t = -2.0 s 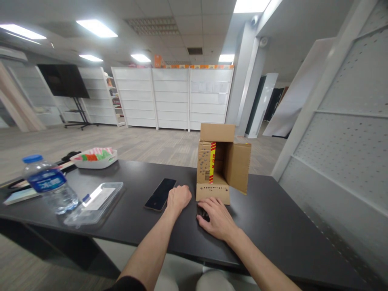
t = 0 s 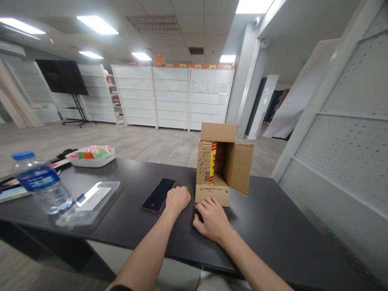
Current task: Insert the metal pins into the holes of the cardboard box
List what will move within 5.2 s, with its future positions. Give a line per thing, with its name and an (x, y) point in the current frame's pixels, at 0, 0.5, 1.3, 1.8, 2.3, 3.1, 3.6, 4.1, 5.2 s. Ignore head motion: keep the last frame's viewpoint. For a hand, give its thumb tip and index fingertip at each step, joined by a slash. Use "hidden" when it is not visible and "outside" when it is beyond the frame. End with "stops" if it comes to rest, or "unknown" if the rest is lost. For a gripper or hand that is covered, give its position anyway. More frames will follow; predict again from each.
thin metal pin: hidden (199, 210) (209, 186) (205, 188) stops
left hand: (184, 191)/(184, 194) (184, 191)/(185, 194) (185, 191)/(185, 194) (186, 189)/(186, 190) (184, 187)/(189, 185) stops
right hand: (196, 214)/(197, 214) (202, 203)/(198, 204) (211, 189)/(208, 187) (209, 190)/(205, 188) (206, 190)/(203, 189) (207, 189)/(204, 189) (207, 190)/(205, 190) (209, 192)/(205, 191) (196, 217)/(197, 207)

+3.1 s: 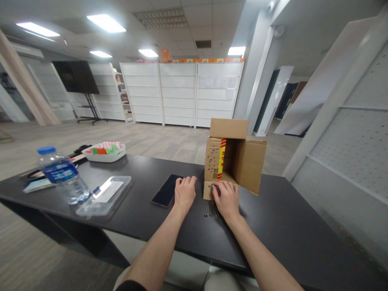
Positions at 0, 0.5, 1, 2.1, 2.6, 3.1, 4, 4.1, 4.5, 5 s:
thin metal pin: (206, 210) (206, 210) (206, 210) hidden hidden hidden hidden hidden (207, 209) (216, 189)
right hand: (215, 186)/(213, 186) (216, 187)/(213, 186) (217, 189)/(214, 188) (205, 213)/(205, 204) (205, 214)/(205, 204) (206, 214)/(204, 203) (206, 210)/(206, 208) (206, 208)/(206, 208) (208, 202)/(206, 206) (218, 191)/(214, 191)

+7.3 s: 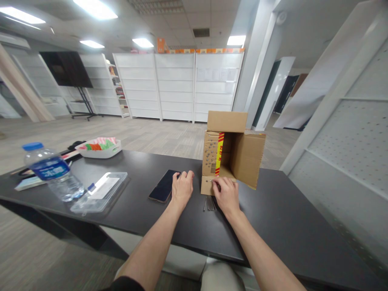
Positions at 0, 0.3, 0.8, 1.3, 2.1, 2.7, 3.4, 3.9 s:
right hand: (215, 182)/(213, 183) (216, 183)/(213, 183) (213, 187)/(210, 188) (207, 207)/(205, 200) (205, 211)/(204, 203) (205, 210)/(203, 203) (206, 203)/(204, 203) (208, 199)/(205, 200)

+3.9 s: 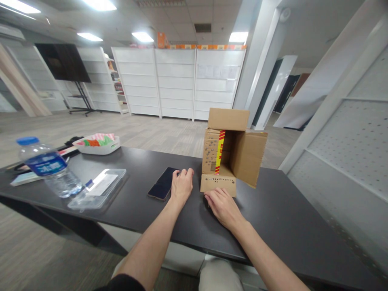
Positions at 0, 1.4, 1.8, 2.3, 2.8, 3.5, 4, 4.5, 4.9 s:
thin metal pin: (207, 201) (216, 176) stops
right hand: (207, 197)/(204, 198) (219, 177)/(216, 177) (219, 178)/(215, 177) (218, 177)/(214, 177) (217, 178)/(213, 178) (215, 179)/(212, 180) (216, 180)/(213, 180) (218, 182)/(215, 181) (214, 195)/(210, 193)

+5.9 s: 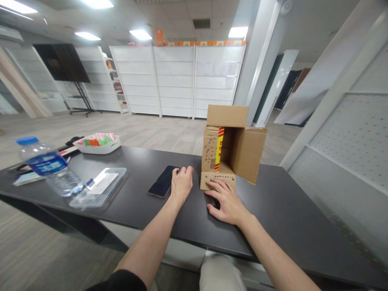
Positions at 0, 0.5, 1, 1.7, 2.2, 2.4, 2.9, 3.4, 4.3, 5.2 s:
thin metal pin: hidden hidden hidden hidden (210, 200) (216, 183) (219, 177) stops
right hand: (210, 206)/(204, 194) (209, 205)/(205, 197) (208, 207)/(204, 198) (209, 201)/(206, 200) (212, 192)/(209, 194) (218, 185)/(214, 185) (222, 180)/(218, 178) (220, 179)/(216, 178) (217, 176)/(215, 178) (213, 200)/(211, 194)

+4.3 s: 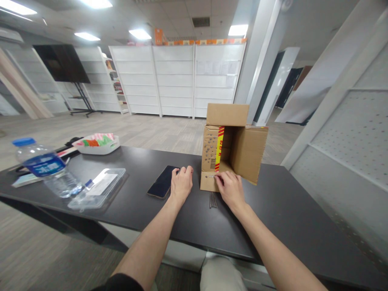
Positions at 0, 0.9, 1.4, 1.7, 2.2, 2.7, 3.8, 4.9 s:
thin metal pin: (210, 202) hidden hidden hidden hidden (211, 200) (221, 172) (218, 174)
right hand: (217, 176)/(216, 178) (214, 201)/(211, 195) (212, 209)/(209, 198) (212, 207)/(209, 198) (211, 205)/(209, 199) (211, 200)/(210, 199) (226, 172)/(221, 173) (222, 176)/(217, 174)

